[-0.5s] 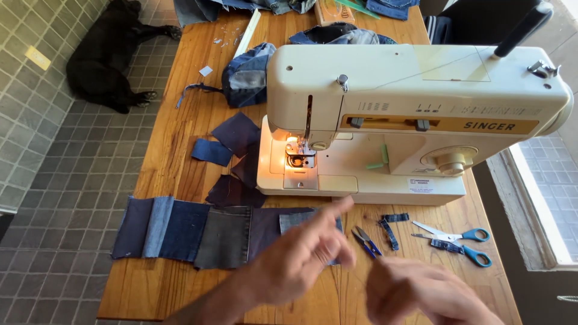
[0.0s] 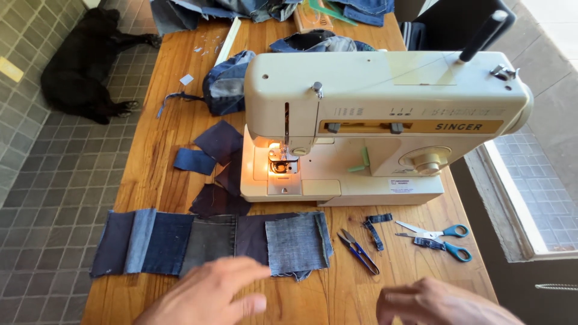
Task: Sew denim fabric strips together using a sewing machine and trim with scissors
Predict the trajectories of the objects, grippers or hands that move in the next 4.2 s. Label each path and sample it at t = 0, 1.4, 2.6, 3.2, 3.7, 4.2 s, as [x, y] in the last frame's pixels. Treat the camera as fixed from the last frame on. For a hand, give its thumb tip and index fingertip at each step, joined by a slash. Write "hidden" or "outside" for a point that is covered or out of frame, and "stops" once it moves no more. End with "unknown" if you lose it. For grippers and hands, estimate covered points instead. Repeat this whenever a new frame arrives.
small clear plastic bobbin: hidden [381, 53] [348, 69] [458, 160] [509, 65] hidden
left hand: [269, 304]/[274, 270] [340, 95]/[334, 90] unknown
right hand: outside [382, 56]/[386, 55] [352, 73]/[359, 65] [464, 159]/[473, 161] [520, 63]/[518, 58] [547, 80]/[548, 83]

